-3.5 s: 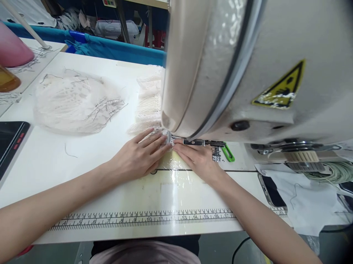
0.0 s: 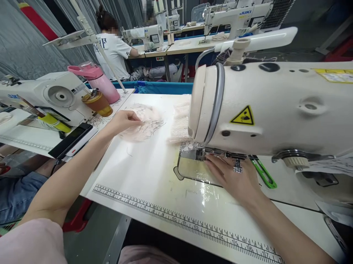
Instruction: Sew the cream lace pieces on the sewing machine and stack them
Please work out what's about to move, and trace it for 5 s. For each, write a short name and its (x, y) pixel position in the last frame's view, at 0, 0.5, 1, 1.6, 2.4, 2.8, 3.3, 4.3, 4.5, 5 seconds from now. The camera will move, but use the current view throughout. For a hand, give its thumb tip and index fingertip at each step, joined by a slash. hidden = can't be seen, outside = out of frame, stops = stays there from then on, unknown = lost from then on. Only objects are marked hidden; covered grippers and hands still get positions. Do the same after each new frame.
cream lace piece: (140, 122) (108, 98) (180, 199) (189, 175) (188, 171) (188, 170) (187, 164) (188, 160) stops
left hand: (144, 123)/(139, 123) (103, 86)/(97, 88) (186, 157)/(182, 159) (196, 180)/(203, 161) (197, 176)/(202, 158) (197, 175)/(202, 157) (182, 205)/(185, 199) (191, 173)/(194, 174) (191, 177)/(199, 173) (191, 173)/(199, 171)

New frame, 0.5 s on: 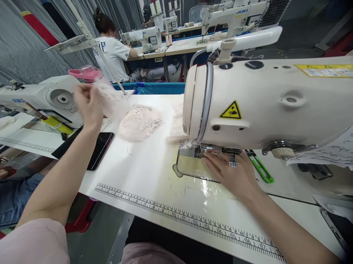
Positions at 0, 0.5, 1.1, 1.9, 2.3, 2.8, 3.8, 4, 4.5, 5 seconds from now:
cream lace piece: (108, 99) (176, 191) (187, 172) (186, 167) (186, 166) (185, 161) (186, 157) stops
left hand: (102, 88)/(97, 90) (183, 154)/(179, 155) (195, 176)/(201, 158) (195, 173)/(200, 155) (195, 171)/(200, 154) (181, 200)/(183, 195) (190, 169)/(192, 170) (189, 173)/(197, 169) (190, 169)/(197, 167) (189, 169)/(197, 166)
right hand: (208, 158)/(207, 153) (210, 154)/(207, 152) (210, 159)/(200, 154) (209, 158)/(202, 152) (210, 159)/(201, 151) (217, 166)/(204, 171) (204, 172)/(198, 171) (204, 170)/(197, 171) (206, 166)/(199, 166) (205, 168)/(199, 167)

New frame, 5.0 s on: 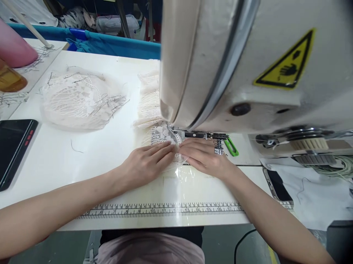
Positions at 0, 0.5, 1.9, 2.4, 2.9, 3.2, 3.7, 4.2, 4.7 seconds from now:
cream lace piece: (161, 145) (156, 139) (157, 138) (156, 137) (156, 137) (157, 137) (157, 137) stops
left hand: (167, 160)/(175, 154) (156, 152)/(165, 149) (167, 154)/(174, 141) (163, 153)/(175, 146) (162, 148)/(168, 145) (162, 149)/(170, 143) (164, 152)/(171, 140) (167, 152)/(173, 140) (165, 153)/(174, 143)
right hand: (184, 154)/(177, 154) (177, 154)/(169, 154) (184, 145)/(177, 143) (183, 143)/(176, 141) (179, 148)/(172, 149) (181, 148)/(172, 149) (180, 146)/(176, 146) (184, 144)/(179, 141) (185, 145)/(175, 140)

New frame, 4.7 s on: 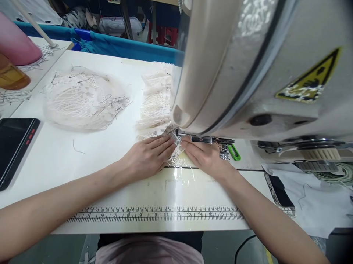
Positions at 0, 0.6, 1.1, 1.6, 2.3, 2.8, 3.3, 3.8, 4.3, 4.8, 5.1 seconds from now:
cream lace piece: (162, 142) (160, 138) (160, 137) (160, 137) (159, 136) (159, 135) (159, 136) (158, 134) (156, 132) (157, 121) (157, 113)
cream lace piece: (84, 99) (84, 99) (84, 99) (84, 99) (84, 99) (84, 99) (84, 99) (84, 99) (84, 99) (84, 99) (94, 100)
bunch of sewn cream lace pieces: (157, 95) (157, 95) (157, 95) (157, 95) (157, 95) (157, 95) (157, 95) (157, 95) (157, 95) (152, 82) (149, 73)
left hand: (169, 156)/(177, 146) (168, 153)/(173, 143) (168, 152)/(173, 142) (168, 152)/(173, 141) (169, 152)/(175, 142) (169, 154)/(176, 142) (169, 152)/(173, 139) (169, 151)/(173, 137) (168, 146)/(171, 132) unknown
right hand: (188, 149)/(178, 142) (183, 149)/(176, 150) (185, 149)/(176, 150) (186, 148)/(176, 146) (184, 142)/(179, 139) (181, 152)/(179, 143) (178, 152)/(177, 142) (178, 152)/(177, 140) (188, 147)/(185, 141) (194, 149)/(187, 145) (197, 148)/(183, 145)

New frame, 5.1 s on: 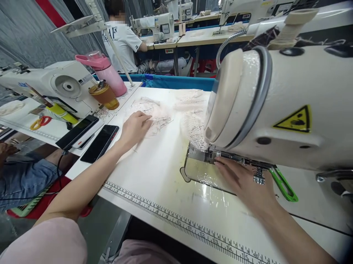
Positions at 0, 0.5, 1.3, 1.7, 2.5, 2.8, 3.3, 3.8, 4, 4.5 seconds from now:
cream lace piece: (150, 117) (194, 184) (193, 175) (191, 172) (192, 169) (189, 166) (196, 161) stops
left hand: (151, 119)/(151, 120) (201, 207)/(205, 201) (206, 173)/(213, 162) (204, 171)/(209, 159) (204, 169)/(211, 157) (182, 206)/(193, 179) (191, 164)/(197, 165) (197, 163)/(206, 163) (195, 167)/(210, 162) (196, 166)/(210, 160)
right hand: (230, 170)/(214, 163) (222, 169)/(213, 161) (220, 172)/(210, 170) (220, 171)/(208, 168) (220, 172)/(209, 166) (223, 171)/(210, 166) (216, 172)/(205, 171) (217, 170)/(208, 170) (216, 170)/(206, 171) (214, 171)/(205, 171)

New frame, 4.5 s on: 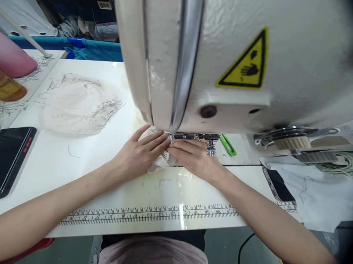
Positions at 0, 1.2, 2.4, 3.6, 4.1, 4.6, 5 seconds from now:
cream lace piece: (158, 147) (156, 146) (156, 141) (154, 140) (155, 144) (151, 145) (154, 145)
left hand: (157, 153)/(170, 142) (154, 151)/(168, 144) (159, 151)/(165, 140) (154, 151)/(161, 151) (155, 154)/(160, 150) (157, 159)/(168, 145) (154, 158)/(167, 146)
right hand: (176, 152)/(167, 154) (178, 149)/(168, 148) (179, 147)/(171, 146) (178, 146)/(171, 144) (172, 151)/(167, 154) (165, 163)/(161, 165) (162, 166)/(159, 166)

